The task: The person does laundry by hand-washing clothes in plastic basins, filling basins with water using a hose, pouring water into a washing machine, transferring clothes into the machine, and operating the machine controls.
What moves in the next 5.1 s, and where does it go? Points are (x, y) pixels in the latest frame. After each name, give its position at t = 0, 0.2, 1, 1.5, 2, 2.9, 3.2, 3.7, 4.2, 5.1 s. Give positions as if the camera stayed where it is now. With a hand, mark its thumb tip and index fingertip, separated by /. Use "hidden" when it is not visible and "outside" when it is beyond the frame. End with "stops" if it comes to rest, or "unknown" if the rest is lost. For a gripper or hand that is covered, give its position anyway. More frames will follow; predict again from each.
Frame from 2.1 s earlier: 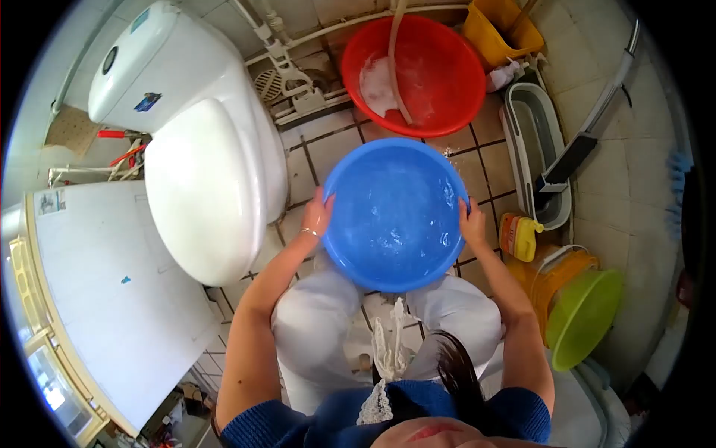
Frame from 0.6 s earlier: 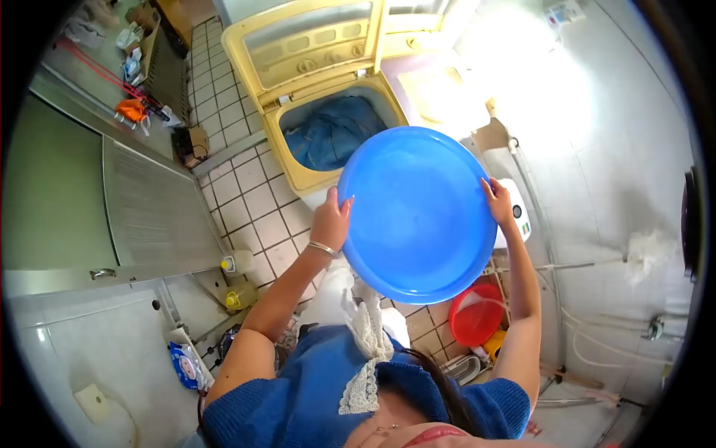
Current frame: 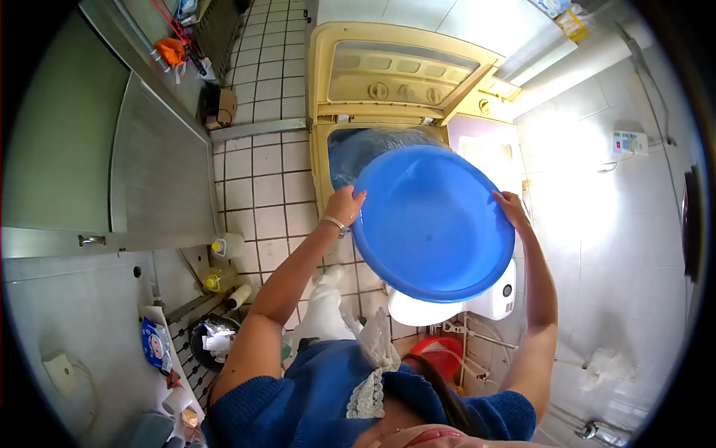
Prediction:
blue plastic basin: (432, 224) (439, 223) (417, 155) (379, 157) (188, 251) (234, 202) (216, 214) (230, 205) (240, 199) (307, 171)
washing machine lid with window: (397, 69) (397, 69) (397, 69) (414, 56) (386, 157) (385, 168) stops
left hand: (364, 191)/(354, 196) (367, 189)/(360, 195) (379, 185)/(394, 192) (302, 192)/(318, 193) (207, 302)/(218, 297) (233, 265)/(237, 261) (225, 279)/(230, 274) (227, 269)/(224, 265) (227, 273)/(219, 268) (275, 261)/(276, 261)
right hand: (492, 192)/(494, 198) (499, 189)/(498, 196) (452, 53)/(460, 71) (451, 56)/(450, 23) (447, 202)/(438, 181) (380, 101)/(376, 83) (381, 99)/(382, 84) (376, 88)/(370, 93) (395, 99)/(377, 103) (447, 331)/(441, 334)

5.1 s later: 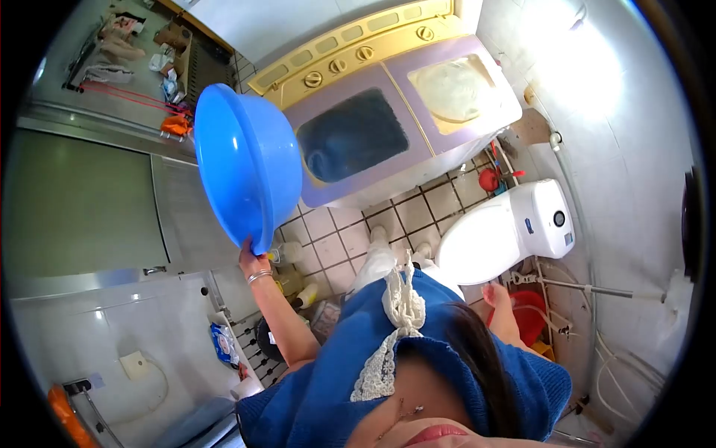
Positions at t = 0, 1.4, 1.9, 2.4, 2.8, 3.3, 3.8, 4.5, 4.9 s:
blue plastic basin: (247, 167) (488, 355) (462, 408) (487, 375) (504, 366) (505, 363) (519, 350) (519, 347) (515, 359)
white water hose: hidden hidden (547, 387) (532, 318) (532, 313) (533, 311) (532, 328) (536, 322) (540, 323)
left hand: (246, 235)/(249, 236) (486, 352)/(496, 336) (492, 402)/(491, 396) (504, 315)/(507, 316) (504, 313)/(505, 314) (516, 318)/(520, 317) (522, 349)/(527, 350) (535, 329)/(537, 325) (525, 328)/(528, 323)
right hand: (492, 280)/(487, 285) (456, 417)/(450, 403) (438, 437)/(436, 434) (476, 391)/(474, 391) (489, 378)/(487, 378) (493, 377)/(493, 378) (511, 370)/(516, 373) (515, 369)/(525, 361) (507, 381)/(518, 379)

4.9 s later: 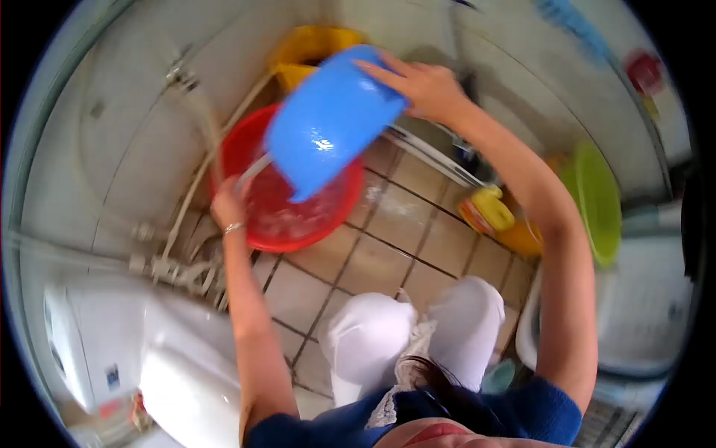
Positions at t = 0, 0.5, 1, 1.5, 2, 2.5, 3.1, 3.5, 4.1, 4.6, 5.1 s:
blue plastic basin: (333, 120) (405, 84) (438, 107) (549, 157) (568, 193) (575, 194) (577, 207) stops
red plastic basin: (285, 188) (285, 188) (285, 188) (285, 188) (285, 188) (288, 175) (302, 193) (316, 213) stops
green plastic basin: (595, 204) (595, 204) (594, 207) (643, 193) (609, 189) (602, 192) stops
white water hose: (215, 151) (248, 147) stops
left hand: (247, 179)/(237, 181) (338, 129)/(316, 111) (408, 116)/(401, 123) (552, 144)/(540, 154) (583, 191)/(572, 201) (346, 226)/(326, 218) (346, 259)/(343, 254) (355, 285)/(353, 276) (347, 272)/(323, 247) (338, 243)/(328, 231) (333, 250)/(324, 225)
right hand: (401, 101)/(364, 69) (532, 127)/(526, 119) (607, 252)/(588, 246) (655, 264)/(654, 257) (626, 250)/(620, 239) (609, 239)/(597, 220) (376, 181)/(382, 146) (385, 188)/(387, 161) (380, 181)/(389, 185) stops

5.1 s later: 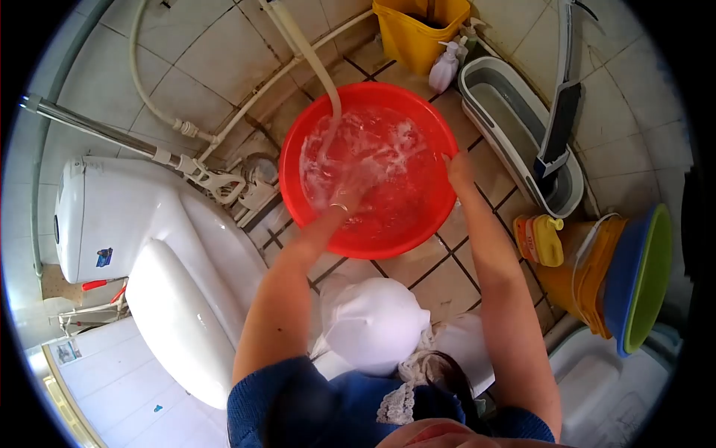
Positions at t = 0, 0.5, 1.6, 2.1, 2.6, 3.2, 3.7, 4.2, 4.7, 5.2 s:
red plastic basin: (369, 170) (369, 170) (369, 170) (369, 171) (371, 171) (371, 170) (394, 190) (551, 308) hidden hidden
white water hose: (336, 105) (336, 105) (336, 105) (328, 122) (305, 93) (339, 122) (364, 132) (364, 132) (364, 132) hidden
left hand: (370, 209)/(371, 181) (374, 216)/(366, 180) outside (343, 212)/(336, 194) (307, 71)/(298, 66) (295, 159)/(285, 164) (307, 173)/(294, 176) (309, 308)/(290, 319) unknown
right hand: (445, 154)/(452, 163) (445, 153)/(455, 156) (445, 154)/(456, 157) (443, 156)/(450, 161) (446, 153)/(453, 158) (445, 154)/(460, 154) (484, 175)/(488, 176) (674, 241)/(668, 230) unknown

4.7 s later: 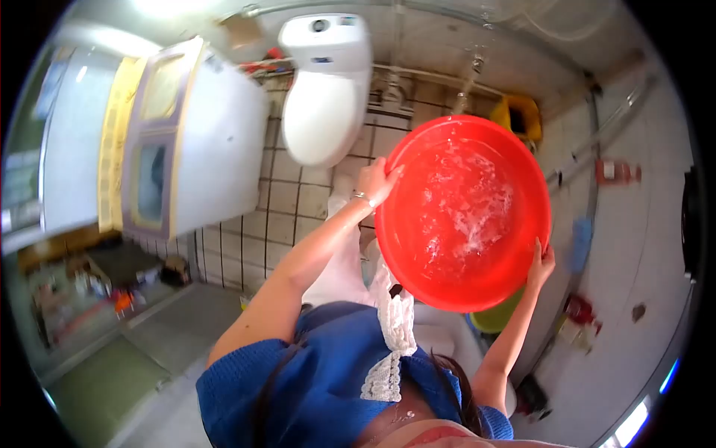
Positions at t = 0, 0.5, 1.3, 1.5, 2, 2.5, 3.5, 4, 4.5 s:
red plastic basin: (463, 213) (311, 205) (216, 145) (246, 135) (307, 106) stops
washing machine lid with window: (151, 183) (151, 183) (151, 183) (151, 183) (151, 183) (151, 183) (95, 188) stops
left hand: (401, 168)/(386, 169) (216, 216)/(214, 221) (169, 197)/(164, 194) (204, 184)/(198, 179) (266, 140)/(259, 135) (233, 136)/(231, 140) (67, 211)/(71, 199) (192, 129)/(201, 132) (261, 119)/(254, 121)
right hand: (539, 241)/(538, 242) (446, 158)/(453, 159) (257, 85)/(272, 78) (282, 78)/(297, 73) (349, 71)/(363, 68) (345, 75)/(349, 64) (312, 160)/(317, 164) (382, 134)/(396, 142) (367, 77)/(364, 81)

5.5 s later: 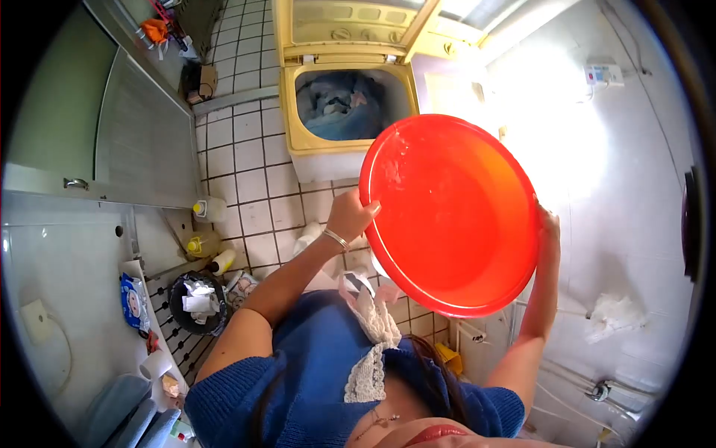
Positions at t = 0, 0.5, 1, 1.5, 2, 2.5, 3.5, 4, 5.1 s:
red plastic basin: (450, 214) (420, 152) (424, 134) (385, 64) (422, 74) (479, 213) (411, 335) (419, 319) (444, 203)
left hand: (380, 202)/(370, 200) (328, 137)/(329, 145) (332, 143)/(340, 147) (335, 128)/(355, 128) (359, 130)/(375, 132) (438, 131)/(440, 141) (338, 242)/(333, 247) (329, 247)/(324, 252) (338, 130)/(344, 100)
right hand: (537, 203)/(530, 208) (517, 126)/(513, 132) (503, 61)/(499, 65) outside outside (535, 276)/(526, 276) (410, 343)/(403, 339) (423, 314)/(421, 312) (348, 120)/(373, 106)

